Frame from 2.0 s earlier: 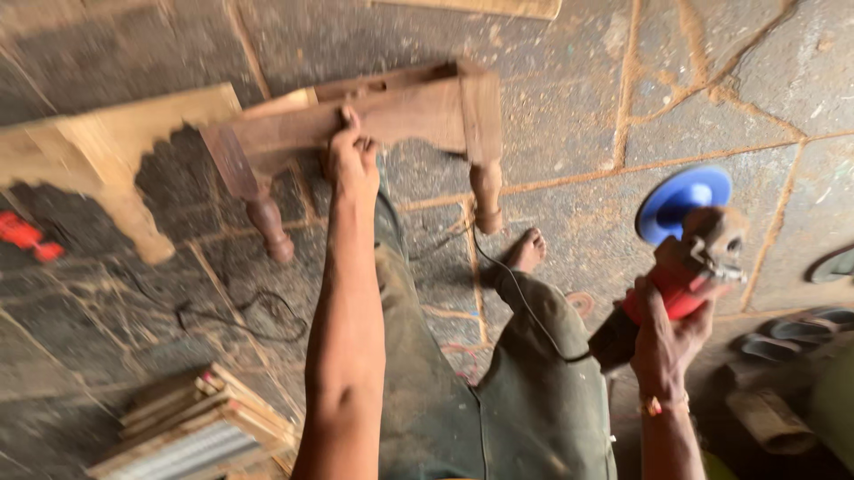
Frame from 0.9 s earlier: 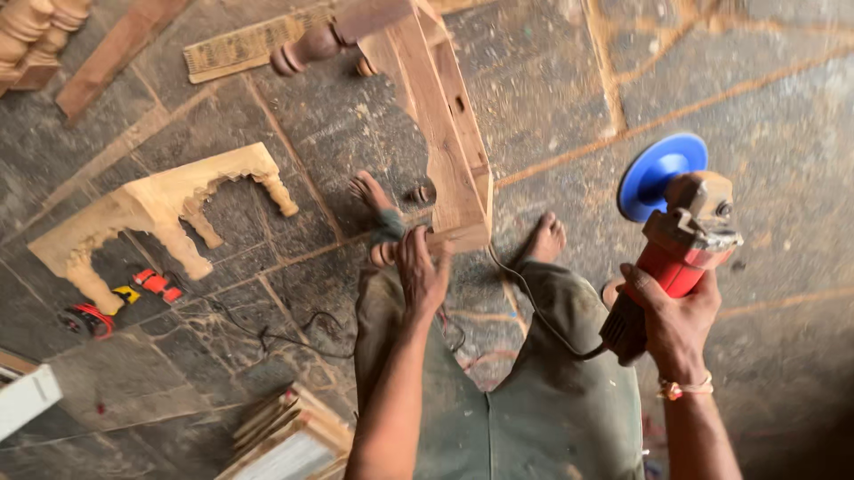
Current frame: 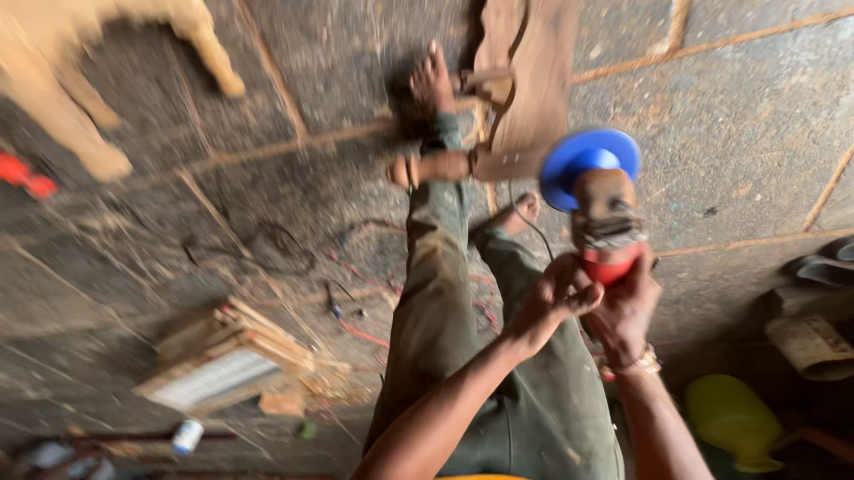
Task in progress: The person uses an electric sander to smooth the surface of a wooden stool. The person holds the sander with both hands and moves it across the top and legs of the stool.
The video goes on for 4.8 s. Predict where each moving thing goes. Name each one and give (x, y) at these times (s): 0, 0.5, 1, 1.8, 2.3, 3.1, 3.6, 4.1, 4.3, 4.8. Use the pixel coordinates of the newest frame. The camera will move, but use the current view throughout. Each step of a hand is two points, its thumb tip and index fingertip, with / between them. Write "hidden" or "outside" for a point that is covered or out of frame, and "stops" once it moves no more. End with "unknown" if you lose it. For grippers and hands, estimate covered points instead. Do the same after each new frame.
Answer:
red electric sander with blue disc: (607, 224) (502, 209) (520, 214) (519, 211) (589, 221) (524, 217) (524, 229) (584, 220) (564, 223) (531, 224)
left hand: (606, 289)/(591, 280) (526, 262)/(519, 228) (543, 267)/(537, 235) (539, 264)/(538, 235) (600, 281)/(601, 261) (550, 271)/(545, 242) (549, 274)/(539, 239) (599, 274)/(603, 258) (576, 277)/(576, 247) (555, 274)/(549, 245)
right hand: (577, 262)/(621, 236) (500, 254)/(534, 218) (507, 258)/(541, 239) (518, 244)/(546, 224) (565, 259)/(619, 231) (519, 261)/(550, 229) (517, 267)/(551, 235) (557, 258)/(602, 232) (541, 265)/(576, 240) (523, 266)/(556, 231)

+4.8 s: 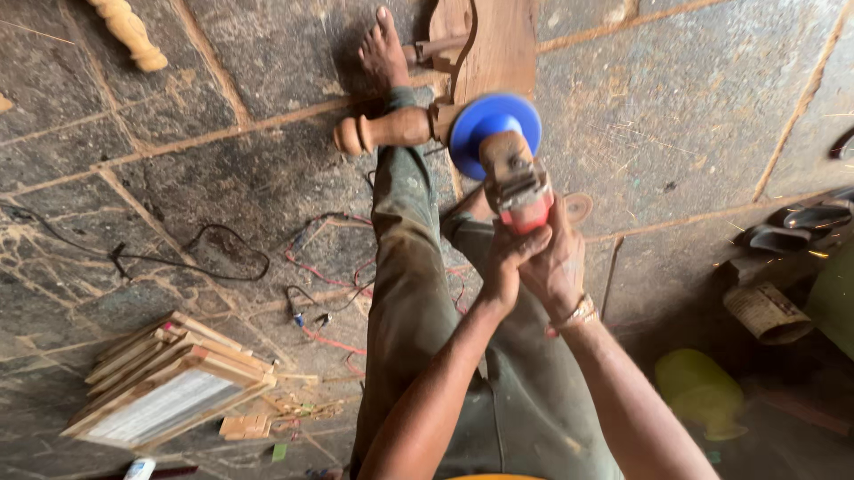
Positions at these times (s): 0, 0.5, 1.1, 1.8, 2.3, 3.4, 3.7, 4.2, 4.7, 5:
red electric sander with blue disc: (514, 184) (506, 195) (534, 186) (583, 5) (529, 126) (510, 186) (502, 189) (540, 187) (515, 192) (524, 190)
left hand: (543, 237)/(533, 209) (539, 237)/(531, 206) (557, 236)/(548, 204) (610, 36)/(596, 23) (553, 188)/(543, 162) (533, 238)/(543, 225) (534, 244)/(525, 214) (556, 242)/(551, 217) (534, 243)/(526, 219) (539, 242)/(533, 216)
right hand: (508, 230)/(542, 189) (501, 232)/(535, 194) (521, 227)/(556, 207) (558, 49)/outside (514, 179)/(559, 133) (529, 239)/(524, 237) (508, 245)/(544, 206) (518, 232)/(558, 205) (500, 235)/(532, 211) (506, 234)/(541, 210)

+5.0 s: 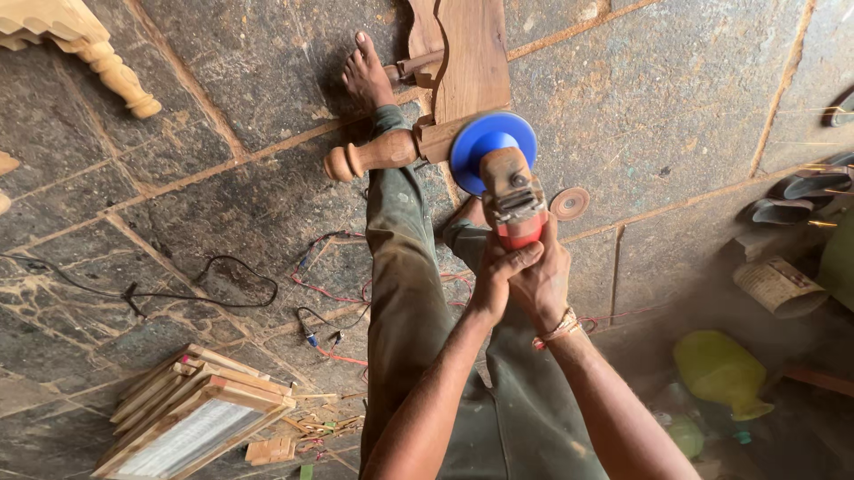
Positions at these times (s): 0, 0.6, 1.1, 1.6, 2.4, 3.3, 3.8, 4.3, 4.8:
red electric sander with blue disc: (512, 197) (528, 140) (474, 210) (512, 192) (472, 178) outside outside outside outside
left hand: (532, 249)/(524, 222) (552, 199)/(545, 177) (501, 262)/(494, 227) (530, 252)/(528, 223) (493, 228)/(491, 199) outside outside outside outside
right hand: (498, 243)/(531, 216) (507, 195)/(560, 149) (470, 259)/(504, 222) (492, 242)/(529, 211) (461, 223)/(490, 190) outside outside outside outside

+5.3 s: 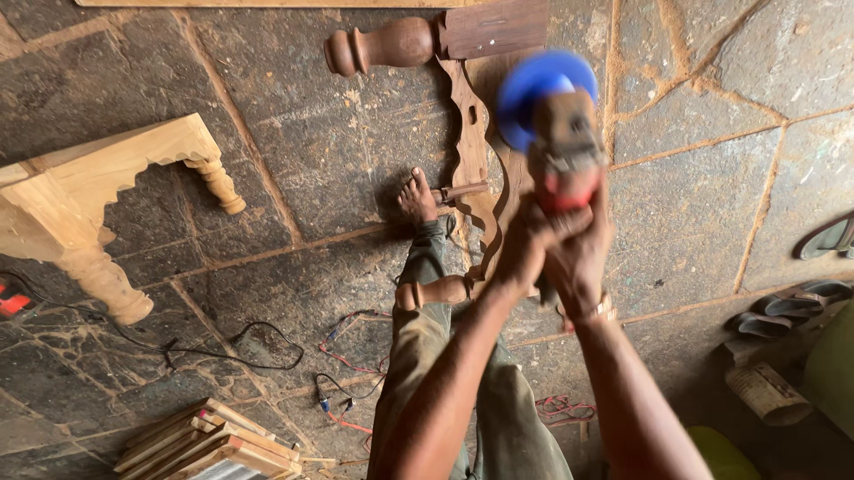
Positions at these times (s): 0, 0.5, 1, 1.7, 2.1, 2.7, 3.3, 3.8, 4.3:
red electric sander with blue disc: (564, 149) (512, 100) (540, 190) (574, 172) (540, 220) (525, 301) (542, 312) (582, 310) (551, 255)
left hand: (583, 226)/(572, 203) (542, 167)/(535, 148) (562, 246)/(558, 225) (589, 242)/(564, 218) (561, 269)/(562, 252) (545, 349)/(534, 317) (563, 359)/(559, 330) (599, 362)/(597, 345) (577, 309)/(575, 287)
right hand: (538, 205)/(595, 160) (500, 162)/(539, 131) (525, 239)/(554, 215) (551, 221)/(592, 187) (519, 262)/(555, 231) (516, 339)/(544, 315) (533, 353)/(558, 330) (560, 344)/(591, 320) (536, 291)/(566, 272)

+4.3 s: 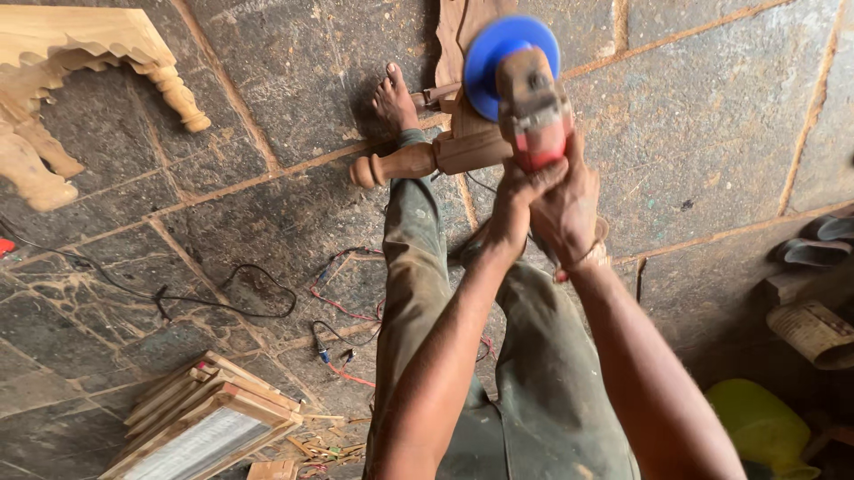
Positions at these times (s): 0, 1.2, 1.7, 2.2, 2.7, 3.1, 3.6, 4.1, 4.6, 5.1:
red electric sander with blue disc: (532, 109) (690, 196) (708, 204) (748, 226) (784, 233) (678, 177) (622, 91) (509, 25) (423, 50) (243, 116)
dark reddish wooden stool frame: (470, 80) (470, 80) (464, 46) outside outside outside (299, 9) (327, 19) (317, 7) (348, 15)
left hand: (562, 169)/(565, 153) (529, 185)/(497, 136) (470, 175)/(449, 141) (418, 107)/(411, 85) outside (135, 1)/(122, 11) (154, 74)/(145, 80) (203, 107)/(181, 121) (196, 119)/(161, 136) (278, 163)/(303, 153)
right hand: (517, 164)/(554, 136) (638, 224)/(673, 211) (651, 230)/(686, 214) (690, 256)/(726, 240) (712, 256)/(755, 242) (628, 203)/(670, 169) (565, 143)/(606, 116) (456, 97)/(500, 69) (392, 120)/(434, 79) (260, 168)/(262, 117)

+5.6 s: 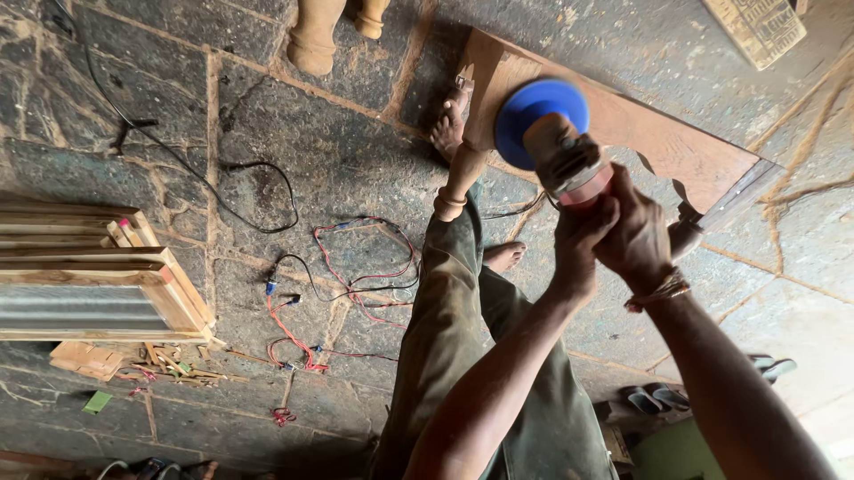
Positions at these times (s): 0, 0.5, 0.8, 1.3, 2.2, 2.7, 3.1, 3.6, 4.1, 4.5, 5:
red electric sander with blue disc: (568, 160) (586, 124) (615, 120) (527, 158) (616, 169) (725, 207) (623, 173) (747, 255) (745, 210) (785, 245) (746, 259)
left hand: (608, 209)/(598, 186) (625, 170)/(613, 158) (632, 178)/(627, 166) (559, 207)/(553, 192) (637, 225)/(624, 209) (722, 264)/(700, 257) (644, 231)/(633, 216) (733, 302)/(703, 281) (749, 264)/(717, 232) (779, 293)/(749, 269) (758, 306)/(717, 289)
right hand: (586, 198)/(606, 170) (588, 161)/(619, 146) (589, 166)/(625, 160) (525, 201)/(561, 173) (610, 216)/(643, 199) (688, 241)/(711, 235) (623, 226)/(648, 197) (699, 276)/(727, 274) (725, 249)/(752, 236) (750, 268)/(783, 269) (706, 277)/(732, 276)

